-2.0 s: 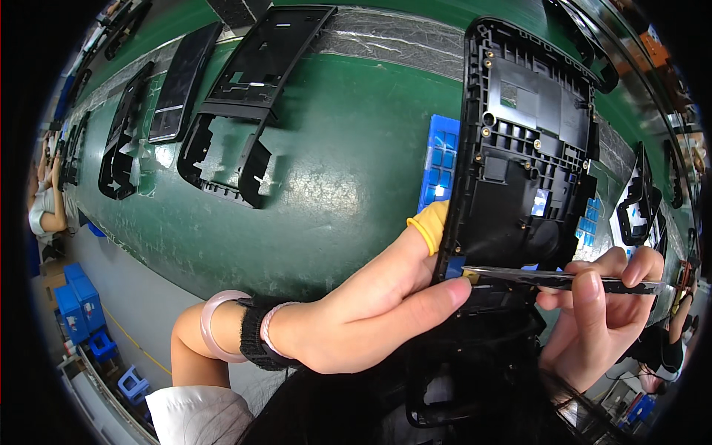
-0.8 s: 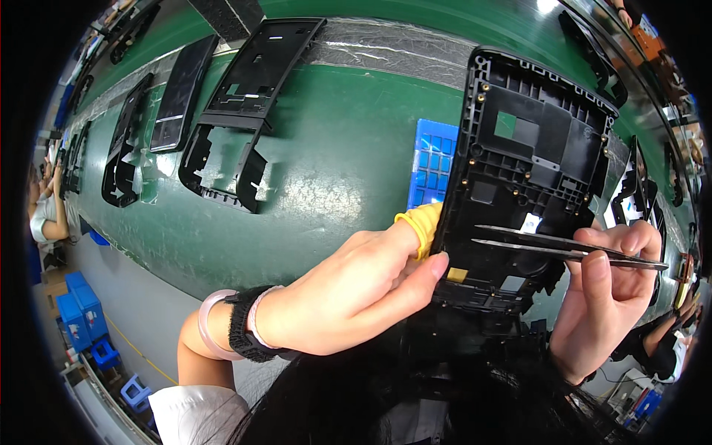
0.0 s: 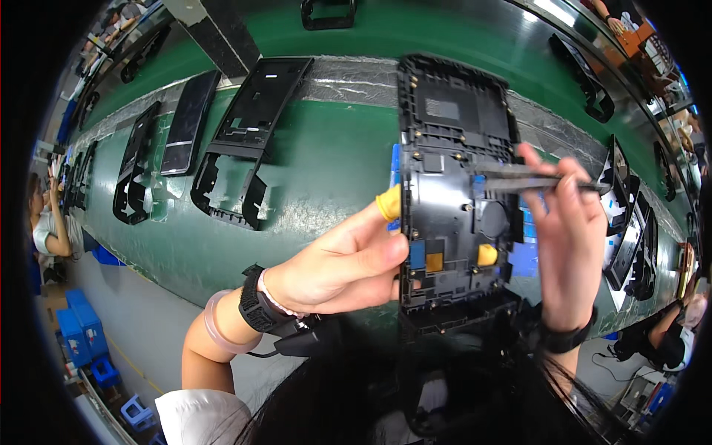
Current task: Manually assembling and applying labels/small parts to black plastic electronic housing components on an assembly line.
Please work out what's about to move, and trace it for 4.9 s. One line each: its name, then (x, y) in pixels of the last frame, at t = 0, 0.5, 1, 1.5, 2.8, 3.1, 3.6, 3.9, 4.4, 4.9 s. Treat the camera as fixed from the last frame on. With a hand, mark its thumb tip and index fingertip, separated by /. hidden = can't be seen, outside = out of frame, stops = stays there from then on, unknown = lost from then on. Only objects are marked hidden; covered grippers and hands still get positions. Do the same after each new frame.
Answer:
black plastic housing: (458, 228) (451, 199) (409, 206) (421, 230) (421, 236) (411, 245) (397, 211) outside outside (534, 27)
metal tweezers: (540, 181) (595, 80) (583, 366) (567, 398) (584, 386) (591, 368) (633, 320) (643, 290) (619, 268) (610, 279)
small blue adhesive piece: (417, 255) (423, 228) (483, 317) (505, 348) (516, 354) (507, 362) (586, 290) (602, 266) (614, 245) (610, 246)
left hand: (402, 247)/(449, 187) (413, 235)/(417, 141) (434, 348)/(435, 302) (437, 343)/(449, 336) (412, 334)/(433, 329) (386, 338)/(405, 328) (392, 318)/(394, 231) outside outside (598, 203)/(583, 182)
right hand: (565, 178)/(556, 157) (607, 86)/(593, 76) (553, 409)/(612, 387) (549, 416)/(588, 421) (564, 404)/(612, 393) (601, 376)/(629, 352) (643, 320)/(649, 330) (637, 278)/(642, 281) (613, 265)/(620, 262) (608, 275)/(613, 270)

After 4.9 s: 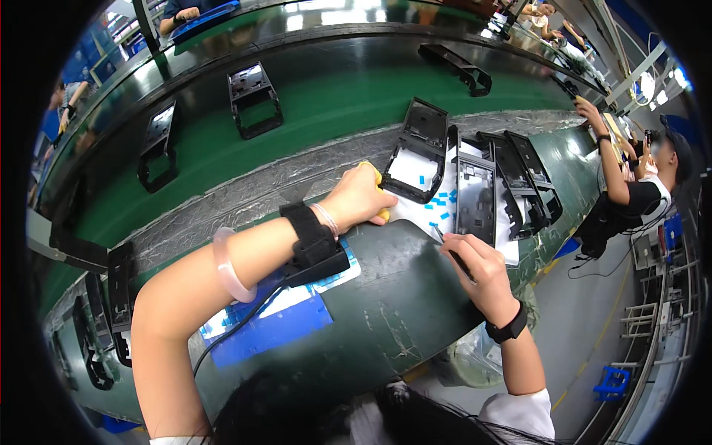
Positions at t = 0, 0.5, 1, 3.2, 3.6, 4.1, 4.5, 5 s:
black plastic housing: (255, 98) (255, 98) (255, 98) (228, 323) (249, 300) (275, 290) (286, 294) (286, 293)
metal tweezers: (457, 258) (459, 267) (490, 290) (308, 265) (279, 302) (259, 343) stops
black plastic housing: (417, 150) (424, 181) (420, 191) stops
small blue adhesive piece: hidden hidden hidden (276, 296) (258, 321) (233, 360) stops
left hand: (399, 193)/(380, 181) (391, 222)/(376, 219) (334, 118)/(298, 113) (185, 355)/(193, 334) (203, 365)/(179, 305) (226, 391)/(187, 305) (235, 397)/(200, 314) (237, 398)/(202, 316)
right hand: (453, 254)/(453, 248) (457, 264)/(457, 259) (483, 290)/(487, 283) (303, 268)/(314, 252) (264, 302)/(291, 270) (247, 338)/(271, 307) (247, 347)/(267, 318) (243, 342)/(270, 311)

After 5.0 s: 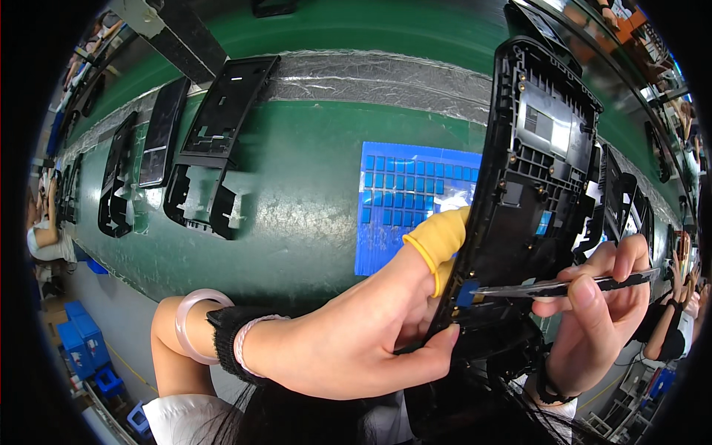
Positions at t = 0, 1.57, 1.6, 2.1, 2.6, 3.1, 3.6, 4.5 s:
black plastic housing: (517, 228) (535, 232) (536, 233) (526, 241) (521, 239) (423, 171) (400, 181) outside
metal tweezers: (565, 287) (579, 268) (578, 268) (574, 281) (563, 227) (557, 369) (556, 369) (623, 356)
small blue adhesive piece: (467, 293) hidden hidden (453, 294) (471, 293) (482, 287) (483, 308) hidden
left hand: (424, 341)/(461, 207) (455, 313)/(488, 199) (454, 315)/(488, 202) (443, 304)/(439, 262) (458, 275)/(502, 182) (444, 314)/(456, 218) (404, 304)/(453, 260) outside
right hand: (584, 276)/(611, 253) (612, 298)/(617, 268) (609, 298)/(617, 268) (579, 307)/(612, 274) (585, 242)/(602, 210) (532, 399)/(598, 409) (567, 393)/(600, 400) (623, 342)/(622, 345)

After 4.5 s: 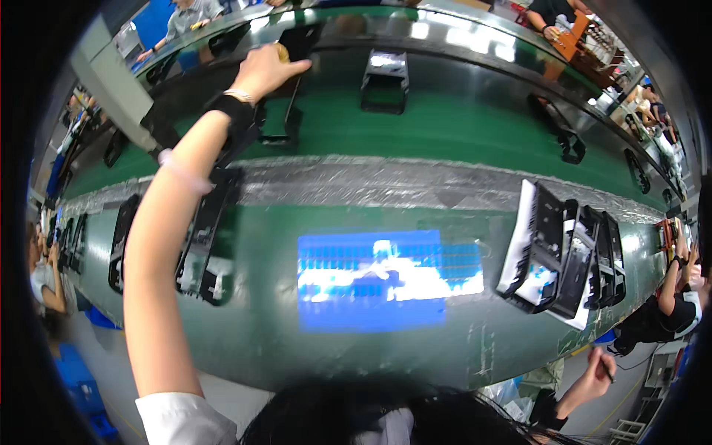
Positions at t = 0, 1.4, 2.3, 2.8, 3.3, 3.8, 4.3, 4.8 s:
black plastic housing: (284, 87) (327, 112) stops
black plastic housing: (385, 80) (275, 224) (324, 262) (415, 277) (414, 281) (416, 284) (402, 276) (439, 280)
metal tweezers: (604, 365) (473, 272) (483, 271) (456, 315) (455, 322) (457, 322) (486, 301) (463, 310)
small blue adhesive piece: hidden (414, 282) (425, 284) (367, 327) (365, 331) (368, 332) (359, 331) (370, 329)
left hand: (305, 65)/(279, 66) (233, 223)/(277, 206) (295, 289)/(312, 236) (357, 359)/(374, 260) (365, 365)/(381, 269) (366, 369)/(382, 272) (355, 347)/(362, 253) (361, 337)/(383, 283)
right hand: (601, 352)/(600, 355) (469, 274)/(480, 264) (484, 268)/(501, 255) (473, 304)/(502, 280) (473, 309)/(502, 285) (474, 303)/(503, 283) (517, 310)/(535, 276) (481, 320)/(518, 276)

